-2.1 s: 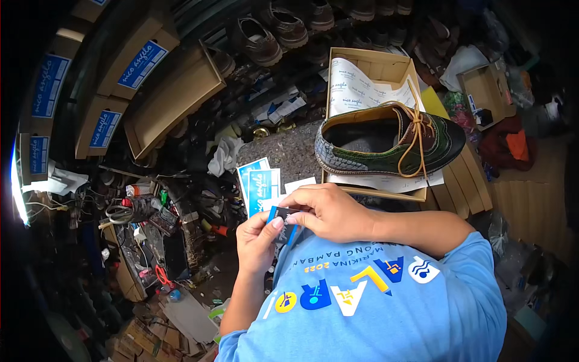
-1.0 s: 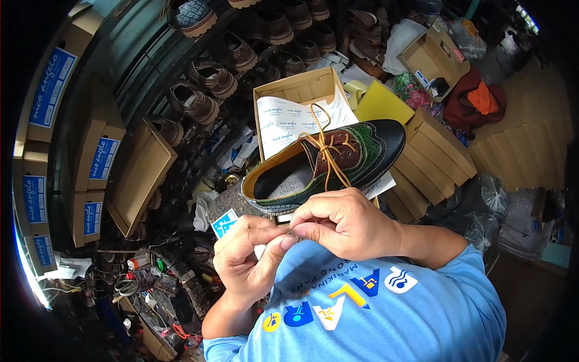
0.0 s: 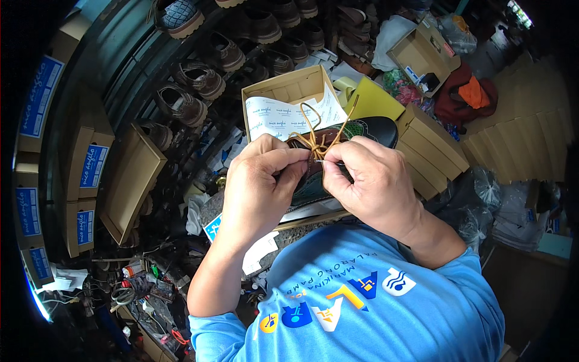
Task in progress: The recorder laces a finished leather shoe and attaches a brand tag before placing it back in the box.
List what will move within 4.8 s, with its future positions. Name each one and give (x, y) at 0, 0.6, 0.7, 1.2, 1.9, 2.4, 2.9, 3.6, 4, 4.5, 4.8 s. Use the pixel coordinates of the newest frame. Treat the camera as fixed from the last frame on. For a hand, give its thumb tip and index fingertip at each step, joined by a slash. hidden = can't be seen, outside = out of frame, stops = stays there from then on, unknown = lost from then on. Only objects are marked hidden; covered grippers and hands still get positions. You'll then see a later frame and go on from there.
left hand: (302, 169)/(303, 156) (304, 170)/(305, 156) (305, 171)/(307, 156) (308, 171)/(308, 157) (307, 173)/(309, 158) (304, 172)/(308, 158) (309, 175)/(311, 159) (295, 171)/(298, 162) (303, 174)/(306, 158) (299, 173)/(301, 166) (298, 170)/(299, 168)
right hand: (331, 164)/(340, 164) (325, 168)/(337, 165) (324, 169)/(334, 167) (331, 168)/(338, 169) (329, 170)/(339, 168) (331, 172)/(334, 162) (334, 176)/(336, 165) (344, 191)/(343, 173) (336, 184)/(340, 172) (329, 169)/(334, 163) (341, 184)/(341, 176)

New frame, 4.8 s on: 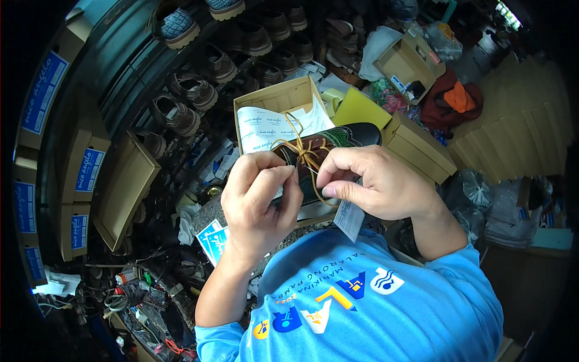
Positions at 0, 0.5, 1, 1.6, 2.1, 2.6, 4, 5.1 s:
black and blue brand tag: (349, 218) (320, 198) (323, 198) (341, 170) (327, 209) (323, 204) (326, 203) (352, 194)
left hand: (288, 173)/(289, 171) (295, 184)/(290, 182) (294, 194)/(301, 183) (293, 194)/(297, 186) (300, 196)/(312, 184) (287, 201)/(273, 170) (307, 190)/(273, 152) (313, 185)/(294, 171)
right hand: (329, 185)/(328, 178) (340, 198)/(349, 180) (320, 217)/(339, 177) (332, 191)/(332, 148) (329, 230)/(321, 192) (322, 190)/(317, 179) (321, 189)/(319, 180) (331, 182)/(335, 180)

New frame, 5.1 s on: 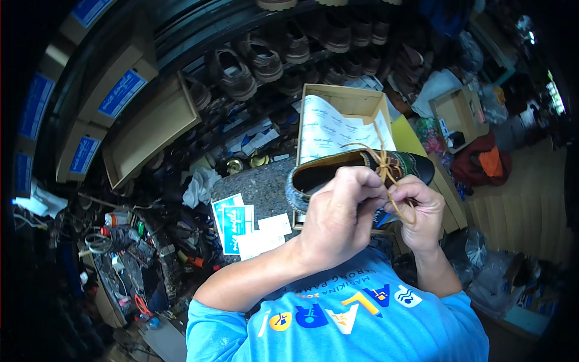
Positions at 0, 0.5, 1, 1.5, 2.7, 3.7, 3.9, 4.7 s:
green, brown and black leather shoe: (362, 168) (362, 168) (357, 181) (394, 156) (419, 148) (464, 155) (463, 153) (458, 156)
black and blue brand tag: (384, 215) (376, 215) (489, 171) stops
green lighter: hidden hidden hidden hidden (178, 205) (385, 235) (395, 247) (399, 246)
left hand: (373, 198)/(370, 180) (367, 203)/(376, 178) (297, 218)/(317, 175) (338, 230)/(324, 211) (159, 190)/(160, 174) (404, 227)/(388, 225) (397, 226)/(387, 225) (394, 229)/(387, 228)
right hand: (388, 200)/(391, 200) (385, 208)/(390, 194) (402, 206)/(416, 172) (446, 232)/(385, 169) (476, 143)/(441, 122) (506, 199)/(498, 190) (506, 191)/(494, 174) (520, 192)/(478, 155)

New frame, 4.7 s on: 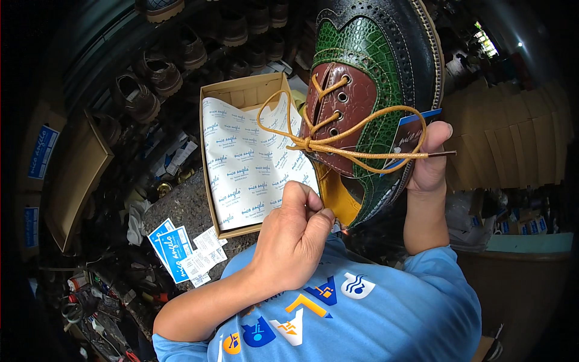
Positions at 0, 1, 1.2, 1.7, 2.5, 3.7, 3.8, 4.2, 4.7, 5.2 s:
green, brown and black leather shoe: (373, 113) (381, 91) (372, 97) (372, 101) (403, 121) (424, 163) (423, 163) (433, 162) (429, 163) (434, 164)
green lighter: (332, 226) (313, 241) (311, 241) (314, 217) (350, 221) (378, 249) (376, 249) (377, 249) (378, 249) (373, 251)
left hand: (321, 210)/(312, 211) (326, 260)/(323, 189) (316, 266)/(327, 202) (308, 203)/(298, 195) (339, 201)/(331, 199) (375, 229)/(371, 229) (374, 230)/(370, 230) (378, 227)/(372, 226) (375, 228)/(372, 230) (381, 227)/(373, 228)
right hand: (458, 131)/(394, 105) (443, 112)/(399, 79) (441, 124)/(403, 90) (454, 126)/(407, 87) (466, 140)/(444, 120) (465, 175)/(445, 175) (463, 175)/(443, 176) (488, 183)/(455, 154) (472, 178)/(449, 174) (473, 179)/(451, 176)

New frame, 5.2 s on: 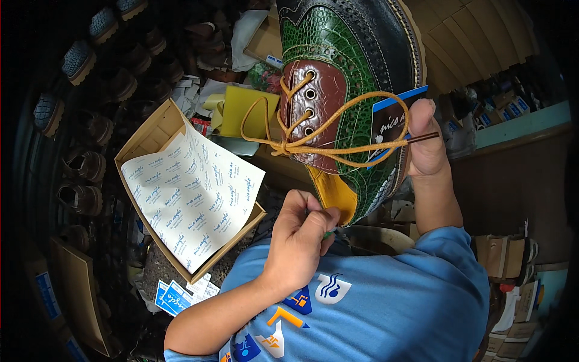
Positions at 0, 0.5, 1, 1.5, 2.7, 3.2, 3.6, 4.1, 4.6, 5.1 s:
green, brown and black leather shoe: (350, 107) (346, 112) (346, 113) (361, 98) (235, 111) (166, 209) (186, 262) (136, 188) (164, 169) (154, 177)
green lighter: (328, 234) (333, 228) (336, 229) (320, 248) (135, 339) outside hidden hidden hidden hidden
cardboard shoebox with tissue lining: (190, 190) (190, 190) (190, 190) (190, 190) (190, 190) (190, 190) (190, 190) (190, 190) (191, 196) (182, 208)
left hand: (326, 206)/(318, 210) (320, 209)/(320, 210) (324, 210)/(319, 212) (347, 264)/(322, 190) (139, 340)/(130, 338) (143, 361)/outside (192, 331)/(119, 308) (194, 314)/(160, 253) (179, 176)/(187, 176) (189, 191)/(201, 191)
right hand: (411, 101)/(383, 109) (409, 109)/(387, 119) (411, 110)/(379, 110) (446, 100)/(382, 77) (303, 59)/(244, 90) (214, 116)/(185, 151) (194, 169)/(188, 206) (193, 118)/(176, 147) (176, 121)/(171, 114) (188, 149)/(183, 150)

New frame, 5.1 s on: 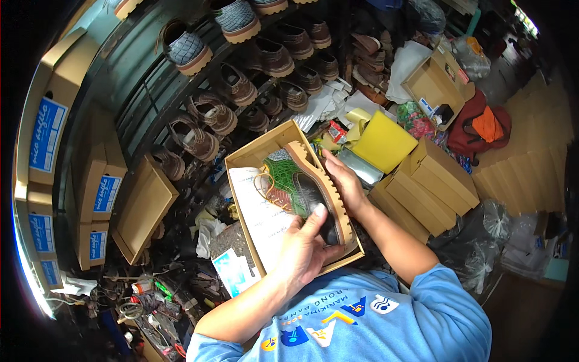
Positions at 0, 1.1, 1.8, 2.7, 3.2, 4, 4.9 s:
green, brown and black leather shoe: (306, 192) (304, 217) (304, 217) (304, 217) (304, 217) hidden hidden
cardboard shoebox with tissue lining: (291, 201) (297, 204) (289, 220) (289, 220) (289, 220) (301, 232) (142, 231)
cardboard shoebox lid: (145, 208) (141, 211) (117, 247) (361, 131) (360, 152) (297, 209) (147, 191)
left hand: (319, 206)/(325, 207) (174, 171)/(160, 174) (129, 300)/(95, 276) (263, 214)/(207, 160) (312, 145)/(323, 137) (250, 242)/(258, 226) (119, 264)/(121, 211)
right hand: (329, 161)/(320, 155) (331, 190)/(333, 164) outside (424, 166)/(419, 136) (406, 149)/(367, 139) (354, 215)/(342, 192) (201, 171)/(206, 119)

